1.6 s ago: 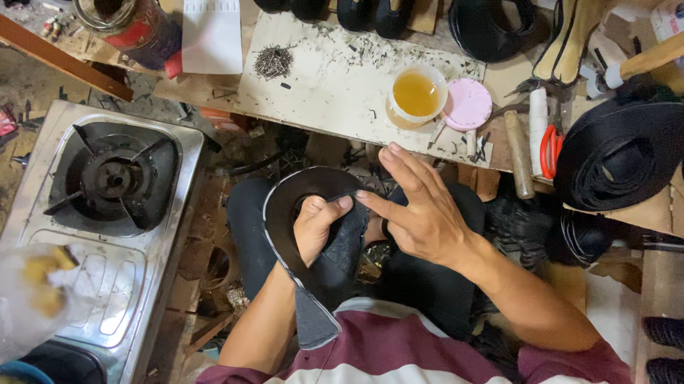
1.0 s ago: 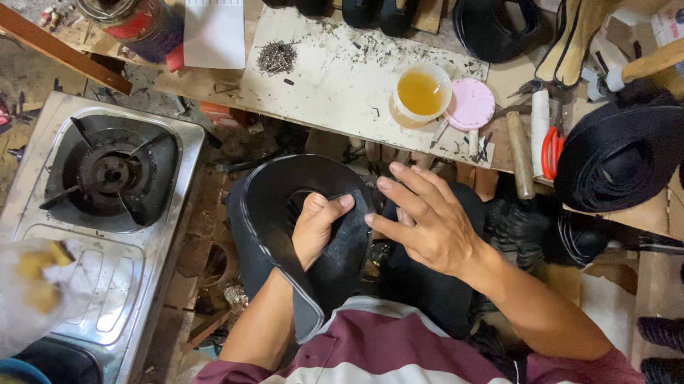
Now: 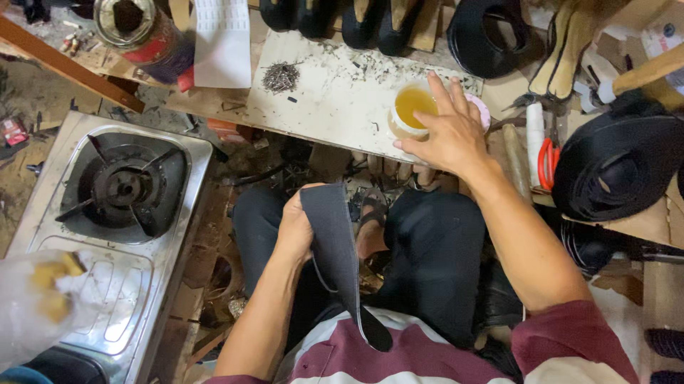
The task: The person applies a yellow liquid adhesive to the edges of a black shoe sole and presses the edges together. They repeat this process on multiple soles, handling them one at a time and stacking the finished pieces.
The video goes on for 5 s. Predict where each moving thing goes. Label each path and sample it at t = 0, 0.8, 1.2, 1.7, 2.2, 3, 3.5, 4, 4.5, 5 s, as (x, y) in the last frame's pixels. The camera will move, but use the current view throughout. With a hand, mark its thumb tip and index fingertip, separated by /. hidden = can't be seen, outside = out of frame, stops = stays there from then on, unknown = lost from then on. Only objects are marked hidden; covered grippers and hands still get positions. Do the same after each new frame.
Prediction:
black leather shoe upper: (338, 247) (339, 273) (347, 266) (342, 266) (331, 247) (334, 232) (322, 229) (328, 230) (339, 219) (331, 235)
left hand: (324, 198)/(328, 189) (336, 196)/(351, 198) (337, 198)/(345, 192) (323, 189)/(331, 184) (337, 176)/(346, 171) (343, 194)/(349, 197) (334, 189)/(350, 185) (343, 193)/(357, 197) (350, 180)/(357, 188) (351, 208)/(360, 226)
right hand: (396, 143)/(412, 109) (387, 218)/(365, 201) (382, 222)/(363, 221) (410, 142)/(418, 121) (382, 201)/(362, 184) (407, 150)/(412, 129) (386, 212)/(363, 198) (399, 217)/(378, 212) (390, 230)/(387, 186) (395, 198)/(404, 156)

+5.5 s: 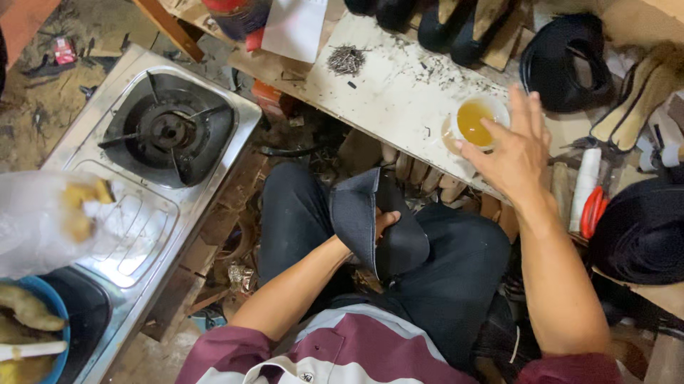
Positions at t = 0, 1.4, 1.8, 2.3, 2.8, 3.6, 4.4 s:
black leather shoe upper: (376, 222) (356, 224) (360, 217) (350, 223) (339, 214) (349, 224) (363, 211)
left hand: (407, 210)/(392, 233) (386, 214)/(396, 229) (385, 194)/(402, 210) (395, 227)/(406, 221) (384, 210)/(397, 211) (394, 224)/(409, 224) (376, 182)/(394, 183)
right hand: (454, 147)/(480, 119) (437, 237)/(423, 231) (438, 242)/(438, 214) (427, 234)/(414, 221) (433, 242)/(421, 234) (435, 227)/(423, 224) (456, 159)/(467, 149)

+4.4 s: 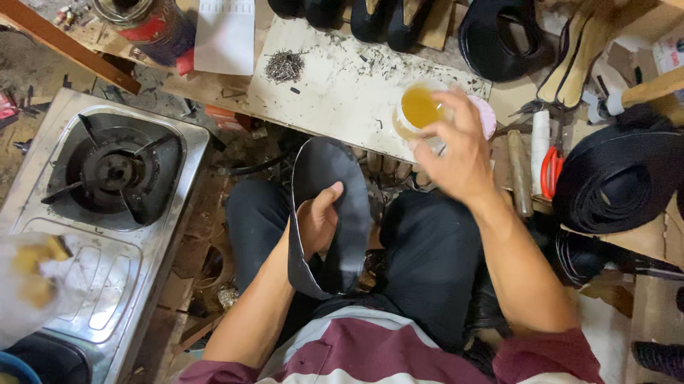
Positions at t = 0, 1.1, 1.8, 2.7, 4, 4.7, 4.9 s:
black leather shoe upper: (330, 217) (339, 212) (347, 215) (331, 210) (328, 178) (309, 191) (304, 208)
left hand: (338, 185)/(357, 183) (363, 206)/(363, 220) (367, 205)/(367, 222) (368, 205)/(365, 212) (358, 197)/(373, 191) (367, 221)/(366, 192) (358, 214)/(353, 209)
right hand: (412, 147)/(421, 135) (392, 210)/(390, 186) (403, 194)/(387, 180) (384, 207)/(389, 169) (393, 231)/(376, 233) (383, 250)/(411, 200) (395, 238)/(409, 196)

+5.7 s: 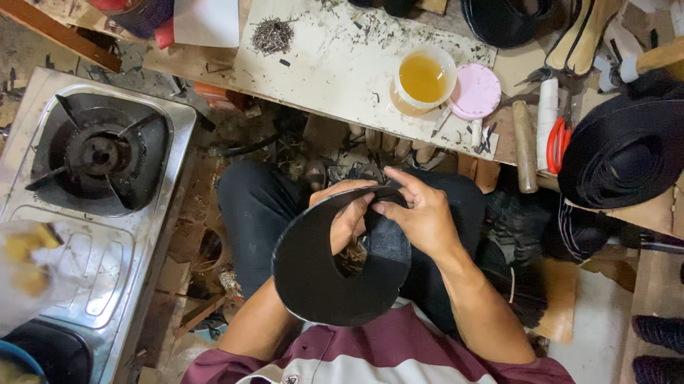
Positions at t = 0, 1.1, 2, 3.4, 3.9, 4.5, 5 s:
black leather shoe upper: (342, 254) (369, 259) (360, 256) (389, 183) (381, 186) (382, 212) (379, 213)
left hand: (366, 197)/(373, 192) (352, 187)/(356, 174) (358, 189)/(363, 183) (359, 212)/(369, 187) (360, 230)/(368, 214) (364, 227)/(369, 189) (358, 222)/(353, 176)
right hand: (380, 208)/(386, 170) (381, 207)/(389, 171) (377, 209)/(388, 165) (389, 217)/(418, 159) (390, 231)/(416, 173) (399, 200)/(415, 162) (401, 196)/(414, 163)

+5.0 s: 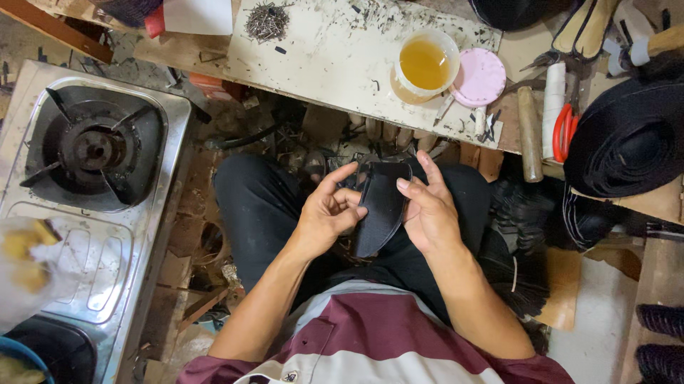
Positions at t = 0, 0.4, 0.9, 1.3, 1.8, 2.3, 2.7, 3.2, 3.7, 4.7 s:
black leather shoe upper: (382, 205) (379, 202) (376, 197) (366, 191) (334, 138) (342, 208) (378, 205) (352, 225) (314, 238) hidden
left hand: (360, 214)/(354, 167) (367, 205)/(359, 162) (362, 197)/(353, 161) (352, 188)/(349, 158) (337, 141)/(338, 119) (372, 169)/(366, 164) (372, 182)/(372, 176) (380, 190)/(384, 175) (387, 166)/(372, 174) unknown
right hand: (404, 187)/(417, 153) (402, 180)/(416, 152) (416, 179)/(420, 153) (396, 192)/(423, 161) (391, 185)/(416, 132) (380, 196)/(411, 149) (391, 195)/(408, 152) (387, 186)/(414, 144) (407, 191)/(403, 163) unknown

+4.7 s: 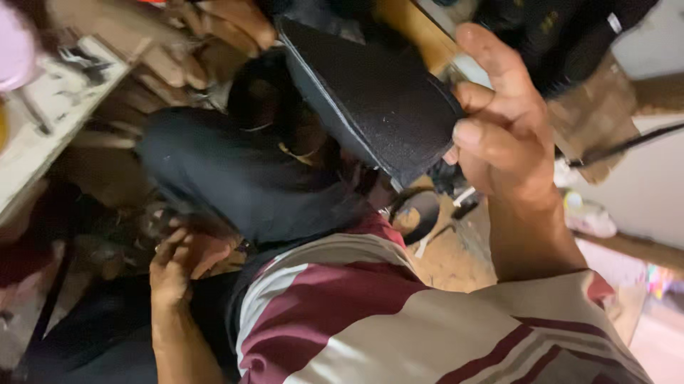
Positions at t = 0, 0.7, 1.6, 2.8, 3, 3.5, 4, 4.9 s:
black leather shoe upper: (369, 105) (368, 163) (365, 178) (328, 128) (333, 128) (340, 139) (379, 182) (382, 172)
left hand: (194, 232)/(199, 222) (251, 170)/(250, 165) (248, 180)/(239, 176) (316, 140)/(314, 122) (325, 121)/(327, 109) (318, 127)/(308, 96) (282, 132)/(280, 119) (286, 131)/(285, 122)
right hand: (456, 132)/(454, 45) (371, 157)/(378, 138) (372, 173)/(382, 178) (346, 105)/(340, 82) (347, 117)/(345, 83) (359, 157)/(361, 124) (381, 170)/(394, 155) (384, 170)/(404, 175)

